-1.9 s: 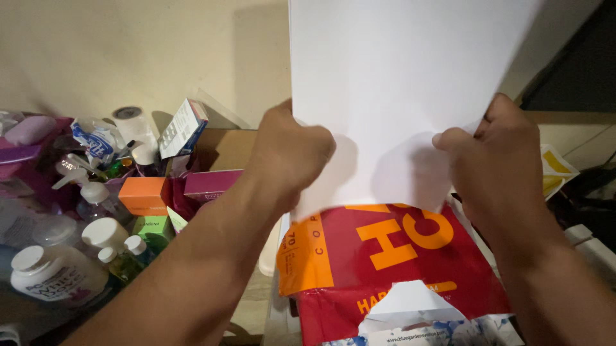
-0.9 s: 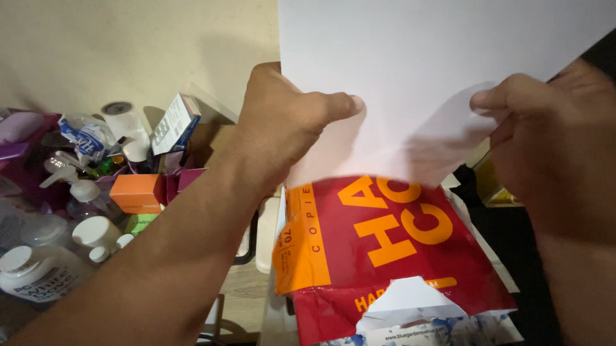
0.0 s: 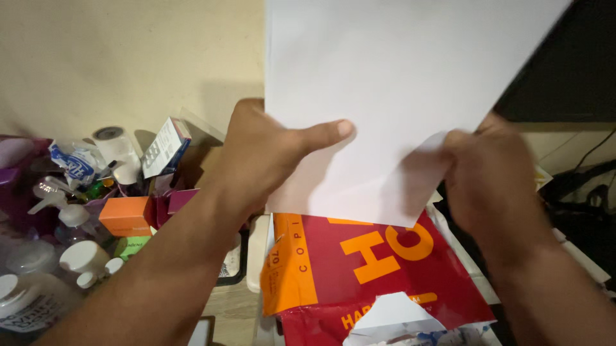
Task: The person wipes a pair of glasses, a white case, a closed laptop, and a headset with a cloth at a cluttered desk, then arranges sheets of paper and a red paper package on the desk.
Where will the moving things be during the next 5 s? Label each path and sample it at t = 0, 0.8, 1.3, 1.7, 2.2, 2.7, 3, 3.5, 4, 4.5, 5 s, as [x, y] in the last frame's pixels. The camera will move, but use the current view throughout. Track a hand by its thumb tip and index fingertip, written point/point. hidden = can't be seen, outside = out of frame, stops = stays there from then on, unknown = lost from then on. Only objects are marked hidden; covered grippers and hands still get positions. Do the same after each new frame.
stack of white paper sheets: [385, 91] [372, 91] [334, 119] [361, 109] [339, 134] [383, 108] [375, 107] [386, 96] [203, 163] [118, 315] outside
left hand: [351, 129]/[331, 124] [334, 143]/[271, 146] [289, 149]/[291, 153] [370, 145]/[249, 60] [317, 107]/[329, 73] [326, 107]/[332, 95] [333, 119]/[333, 122] [337, 144]/[315, 166] [187, 224]/[201, 254] outside outside
right hand: [454, 143]/[434, 139] [420, 174]/[417, 169] [408, 175]/[394, 170] [414, 171]/[407, 164] [344, 201]/[396, 135] [456, 136]/[443, 113] [421, 159]/[416, 149] [415, 162]/[406, 153] [387, 218]/[372, 210] outside outside

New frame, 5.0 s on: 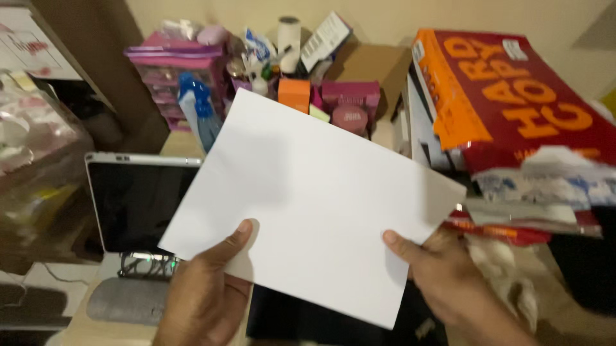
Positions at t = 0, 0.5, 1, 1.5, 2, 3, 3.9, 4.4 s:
stack of white paper sheets: [308, 202] [298, 266] [234, 264] [215, 263] [203, 275] [315, 262] [312, 254] [323, 230]
black wired headset: hidden hidden [363, 229] [355, 234] [345, 234] [397, 202] [333, 241] [333, 231]
left hand: [250, 223]/[231, 211] [232, 292]/[235, 276] [173, 287]/[179, 284] [146, 285]/[144, 298] [140, 293]/[113, 294] [271, 261]/[266, 267] [263, 268]/[238, 230] [290, 236]/[290, 217]
right hand: [385, 234]/[379, 214] [377, 244]/[368, 241] [351, 289]/[344, 235] [349, 281]/[340, 243] [334, 291]/[333, 255] [437, 218]/[415, 207] [354, 286]/[350, 228] [491, 227]/[485, 214]

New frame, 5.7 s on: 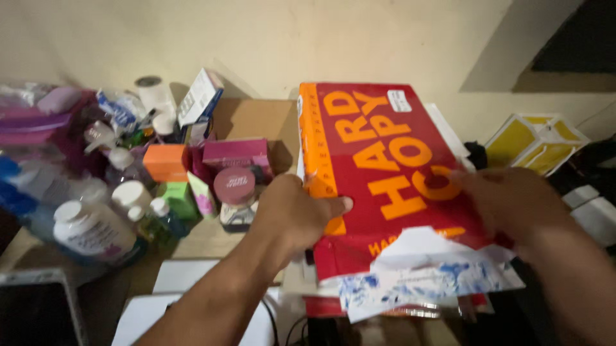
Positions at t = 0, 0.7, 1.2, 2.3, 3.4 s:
red Hard Copy paper package: [385, 173] [376, 171] [382, 166] [414, 147] [327, 160]
left hand: [349, 205]/[324, 211] [335, 161]/[318, 172] [355, 123]/[355, 138] [376, 118]/[370, 84] [279, 155]/[294, 143]
right hand: [457, 176]/[461, 194] [409, 168]/[426, 185] [415, 160]/[414, 181] [470, 141]/[466, 156] [370, 134]/[374, 128]

